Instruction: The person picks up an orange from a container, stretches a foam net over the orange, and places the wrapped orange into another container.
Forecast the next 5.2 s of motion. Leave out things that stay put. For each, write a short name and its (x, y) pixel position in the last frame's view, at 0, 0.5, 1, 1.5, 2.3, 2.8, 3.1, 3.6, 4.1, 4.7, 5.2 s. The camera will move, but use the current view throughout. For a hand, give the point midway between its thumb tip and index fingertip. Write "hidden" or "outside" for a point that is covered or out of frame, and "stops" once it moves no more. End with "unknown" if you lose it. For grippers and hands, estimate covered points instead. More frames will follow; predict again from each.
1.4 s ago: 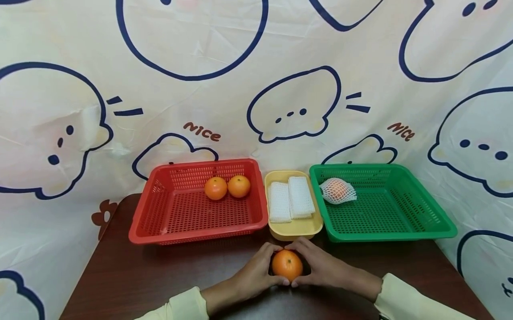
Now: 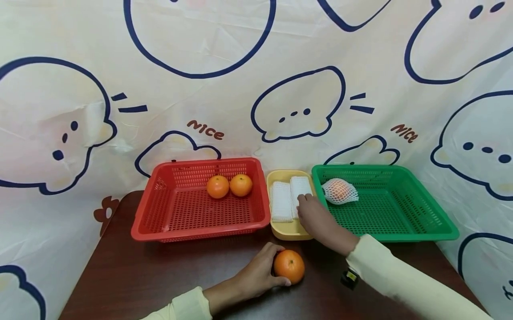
white foam net: (301, 188) (299, 184) (296, 185) (291, 192) (296, 179) (293, 180) (288, 182) (281, 189) (282, 194) (286, 200) (284, 203)
left hand: (284, 266) (283, 266) (284, 266) (283, 266) (282, 258) (274, 218) (264, 189) (270, 184) (270, 188) (275, 189) (275, 190)
right hand: (295, 208) (292, 196) (291, 194) (292, 190) (296, 177) (291, 176) (285, 179) (279, 186) (279, 189) (285, 197) (287, 200)

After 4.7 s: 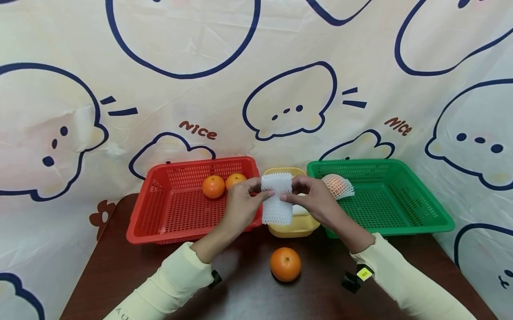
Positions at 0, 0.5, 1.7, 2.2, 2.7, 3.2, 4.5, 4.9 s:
white foam net: (277, 198) (275, 201) (280, 208) (279, 203) (283, 193) (279, 197) (282, 201) (282, 213)
left hand: (269, 187) (268, 189) (275, 197) (272, 192) (262, 195) (267, 206) (261, 196) (262, 196)
right hand: (279, 195) (281, 198) (277, 215) (276, 200) (278, 199) (274, 200) (289, 184) (291, 190)

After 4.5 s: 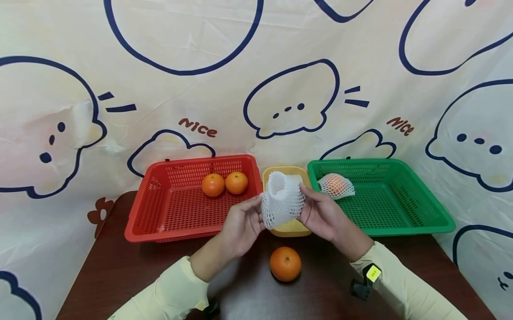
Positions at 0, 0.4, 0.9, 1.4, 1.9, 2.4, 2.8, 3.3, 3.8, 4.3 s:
white foam net: (282, 201) (282, 213) (284, 221) (287, 249) (288, 258) (287, 264) (288, 263) stops
left hand: (261, 196) (262, 196) (263, 201) (265, 232) (262, 243) (262, 248) (263, 248) (264, 248) (264, 246) (268, 246)
right hand: (290, 183) (292, 190) (293, 206) (288, 228) (289, 238) (290, 245) (292, 250) (289, 245) (290, 240) (290, 236)

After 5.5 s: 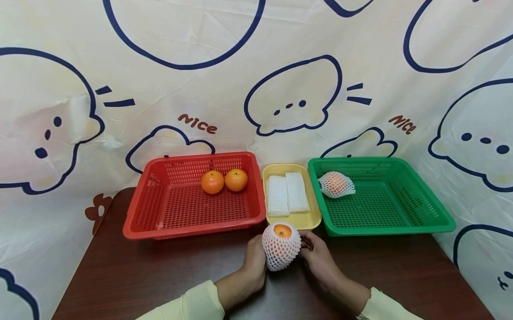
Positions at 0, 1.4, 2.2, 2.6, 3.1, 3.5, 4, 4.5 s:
orange: (281, 244) (289, 233) (292, 227) (291, 229) (295, 231) (326, 211) (375, 172) (374, 183)
white foam net: (281, 247) (287, 238) (292, 230) (291, 232) (295, 234) (326, 213) (369, 172) (370, 183)
left hand: (268, 235) (274, 240) (282, 223) (285, 226) (288, 226) (299, 218) (341, 233) (341, 233)
right hand: (289, 241) (284, 230) (289, 225) (289, 228) (293, 229) (322, 209) (365, 174) (367, 181)

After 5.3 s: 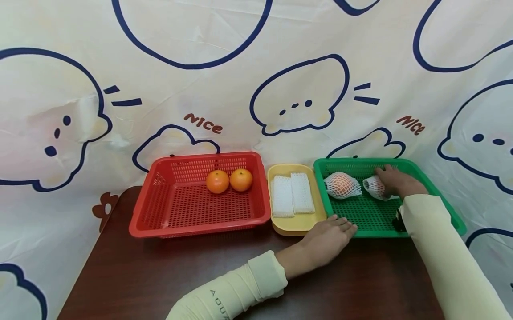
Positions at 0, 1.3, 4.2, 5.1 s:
left hand: (346, 233) (330, 234) (158, 228) (190, 214)
right hand: (373, 186) (344, 174) (231, 178) (244, 181)

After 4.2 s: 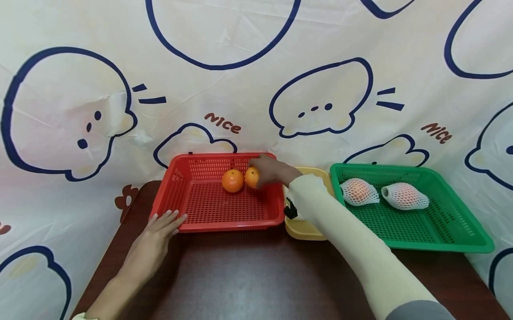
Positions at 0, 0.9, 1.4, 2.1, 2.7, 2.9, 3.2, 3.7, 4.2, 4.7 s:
orange: (254, 178) (267, 184) (280, 202) (297, 218) (304, 239) (306, 246) (306, 256) (305, 267) stops
left hand: (176, 222) (207, 211) (266, 199) (290, 216) (301, 237) (302, 244) (302, 253) (300, 266) stops
right hand: (246, 178) (260, 181) (274, 197) (289, 214) (297, 236) (298, 244) (298, 254) (297, 265) (296, 264) (295, 206)

